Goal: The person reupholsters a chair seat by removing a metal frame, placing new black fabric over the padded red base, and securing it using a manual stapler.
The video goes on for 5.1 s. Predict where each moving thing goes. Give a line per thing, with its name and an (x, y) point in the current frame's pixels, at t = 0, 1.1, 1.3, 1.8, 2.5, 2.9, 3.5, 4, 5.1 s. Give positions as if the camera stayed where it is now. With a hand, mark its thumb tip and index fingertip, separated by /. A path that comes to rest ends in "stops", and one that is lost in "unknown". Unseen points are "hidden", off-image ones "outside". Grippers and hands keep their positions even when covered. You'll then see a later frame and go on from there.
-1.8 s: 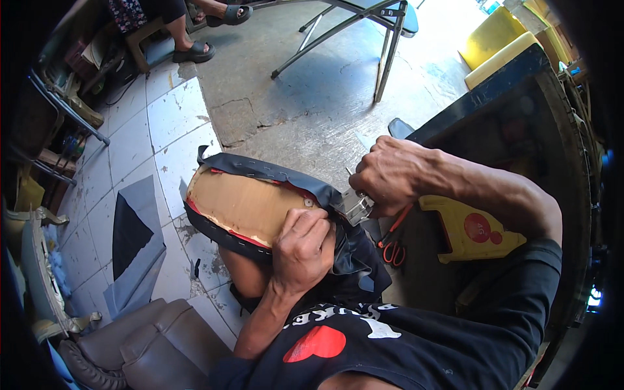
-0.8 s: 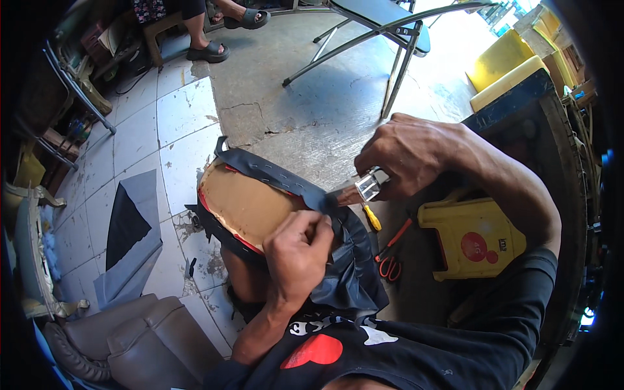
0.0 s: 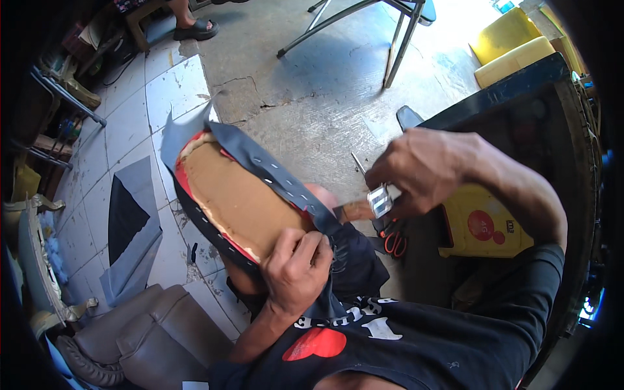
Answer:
wooden seat pad with black vinyl cover: (252, 207) (264, 198) (263, 197) (264, 196) (270, 196) (263, 195) (288, 213) (293, 215) (233, 148)
metal staple gun: (371, 205) (362, 234) (364, 226) (379, 225) (350, 186) (349, 209) (389, 204) hidden hidden
left hand: (324, 243)/(321, 242) (329, 238)/(327, 233) (326, 237)/(323, 231) (332, 233)/(325, 209) (340, 234)/(330, 213) (338, 233)/(327, 214) (320, 202)/(336, 185) (327, 213)/(330, 197) (196, 228)/(196, 183)
right hand: (389, 211)/(387, 189) (381, 231)/(389, 210) (386, 233)/(386, 210) (396, 222)/(393, 201) (374, 191)/(375, 169) (376, 206)/(389, 187) (383, 213)/(386, 207) (344, 231)/(350, 226) (419, 145)/(383, 115)

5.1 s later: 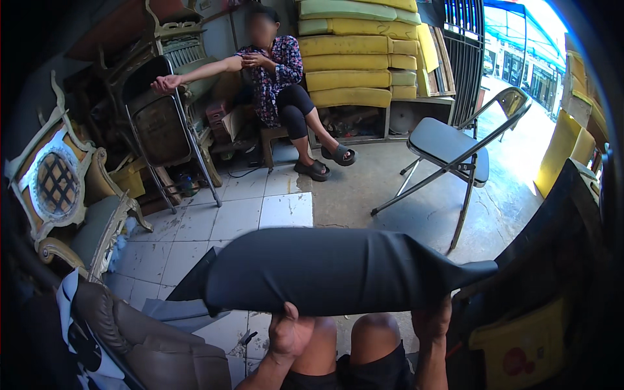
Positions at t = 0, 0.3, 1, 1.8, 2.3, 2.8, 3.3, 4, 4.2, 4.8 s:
wooden seat pad with black vinyl cover: (327, 271) (355, 322) (335, 331) (315, 347) (325, 319) (324, 322) (322, 331) (302, 320) (311, 309) (316, 312)
left hand: (285, 306)/(295, 283) (294, 344)/(300, 331) (343, 312)/(352, 287) (330, 297)/(332, 282) (331, 277)/(332, 270) (334, 275)/(342, 283) (319, 280)/(330, 280) (218, 288)/(225, 283) (194, 295)/(158, 286) (294, 303)/(288, 285)
right hand: (450, 289)/(430, 269) (437, 283)/(440, 264) (366, 307)/(371, 285) (359, 303)/(366, 291) (354, 274)/(353, 267) (367, 265)/(384, 249) (339, 270)/(356, 251) (331, 319)/(334, 301) (342, 317)/(343, 293) (338, 307)/(338, 289)

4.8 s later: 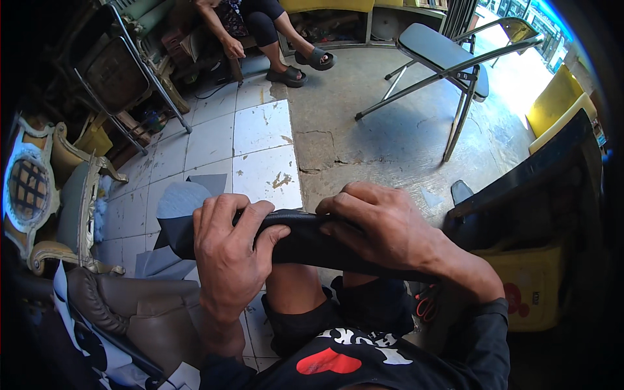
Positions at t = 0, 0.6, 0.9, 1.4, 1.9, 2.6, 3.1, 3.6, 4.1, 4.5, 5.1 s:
wooden seat pad with black vinyl cover: (304, 241) (295, 240) (295, 240) (292, 246) (295, 246) (291, 237) (291, 243) (296, 237) (311, 261) (321, 280) (326, 277)
left hand: (277, 231)/(266, 209) (279, 230)/(264, 210) (280, 231)/(266, 213) (276, 236)/(264, 218) (276, 233)/(256, 210) (276, 226)/(250, 208) (272, 231)/(253, 217) (277, 225)/(256, 210) (291, 241)/(269, 229) (305, 255)/(288, 242) (307, 253)/(289, 242)
right hand: (331, 232)/(330, 209) (345, 203)/(341, 188) (343, 199)/(342, 189) (315, 219)/(326, 213) (302, 183)/(306, 173) (311, 144)/(318, 136) (299, 203)/(300, 197) (314, 164)/(316, 159) (351, 209)/(355, 206) (354, 240)/(358, 239) (359, 222)/(357, 218)

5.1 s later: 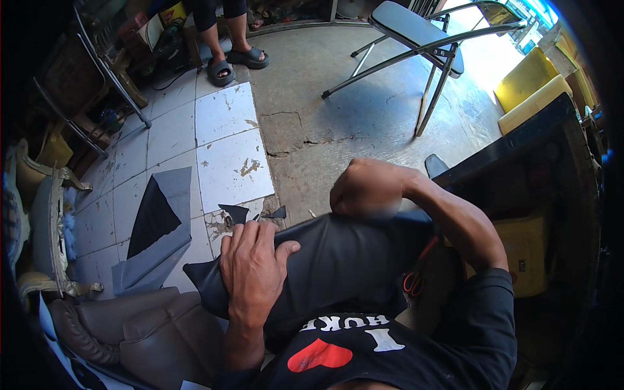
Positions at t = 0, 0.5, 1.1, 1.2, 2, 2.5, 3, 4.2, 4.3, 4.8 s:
wooden seat pad with black vinyl cover: (317, 268) (320, 265) (321, 254) (322, 253) (313, 259) (311, 263) (307, 262) (322, 197) (322, 211) (314, 235)
right hand: (345, 205)/(341, 201) (354, 212)/(346, 209) (354, 190)/(353, 184) (369, 160)/(367, 155) (345, 216)/(344, 202) (290, 235)/(281, 219) (348, 223)/(350, 199) (363, 171)/(373, 161) (364, 200)/(373, 189) (367, 262)/(374, 252)

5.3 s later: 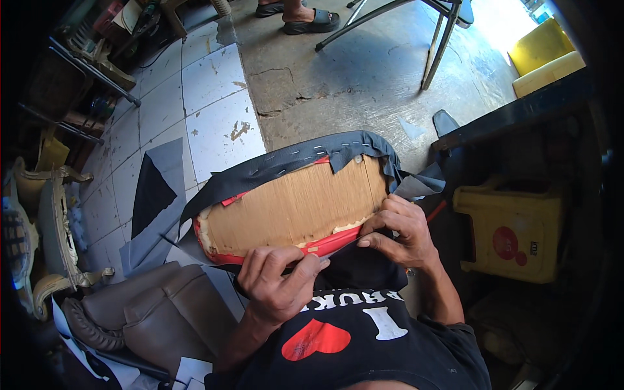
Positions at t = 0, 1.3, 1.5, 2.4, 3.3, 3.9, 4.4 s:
wooden seat pad with black vinyl cover: (294, 205) (328, 179) (329, 180) (335, 177) (336, 179) (338, 180) (338, 184)
metal staple gun: hidden hidden hidden (397, 221) (397, 222) (380, 232) (438, 237)
left hand: (316, 261)/(315, 258) (356, 210)/(341, 216) (363, 209)/(348, 213) (360, 213)/(351, 208) (352, 217)/(339, 215) (346, 209)/(338, 207) (341, 237)/(361, 204)
right hand: (360, 243)/(369, 232) (387, 269)/(395, 263) (387, 273)/(394, 268) (407, 245)/(415, 225) (400, 250)/(411, 231) (386, 255)/(401, 237) (432, 266)/(440, 250)

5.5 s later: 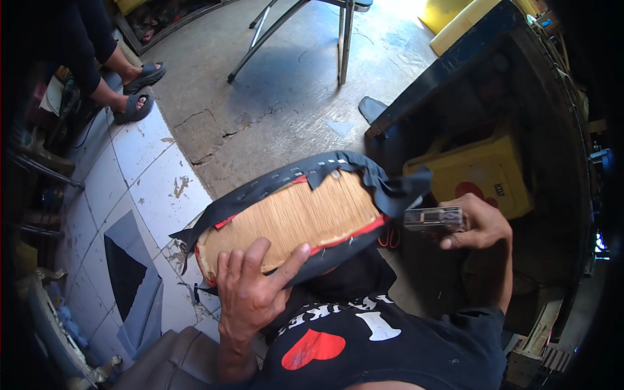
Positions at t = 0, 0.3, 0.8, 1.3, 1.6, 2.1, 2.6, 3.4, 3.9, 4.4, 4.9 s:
wooden seat pad with black vinyl cover: (288, 222) (290, 240) (277, 246) (287, 246) (283, 251) (282, 252) (283, 252) (281, 251) (268, 256) (280, 255) (279, 244)
metal staple gun: (434, 219) (416, 167) hidden hidden hidden hidden hidden hidden hidden hidden hidden
left hand: (285, 276)/(307, 250) (296, 300)/(304, 276) (305, 281)/(329, 258) (303, 280)/(332, 256) (305, 285)/(334, 260) (306, 283)/(336, 258) (307, 287)/(338, 261) (311, 283)/(338, 258) (318, 284)/(337, 259) (316, 284)/(343, 262) (294, 285)/(317, 256)
right hand: (443, 250)/(440, 230) (419, 194)/(419, 182) (372, 202)/(372, 203) (339, 190)/(332, 179) (334, 196)/(341, 187) (310, 201)/(317, 189) (316, 192)/(315, 184) (302, 197)/(287, 186) (299, 191)/(292, 186) (295, 196)/(301, 190) (356, 142)/(352, 121)

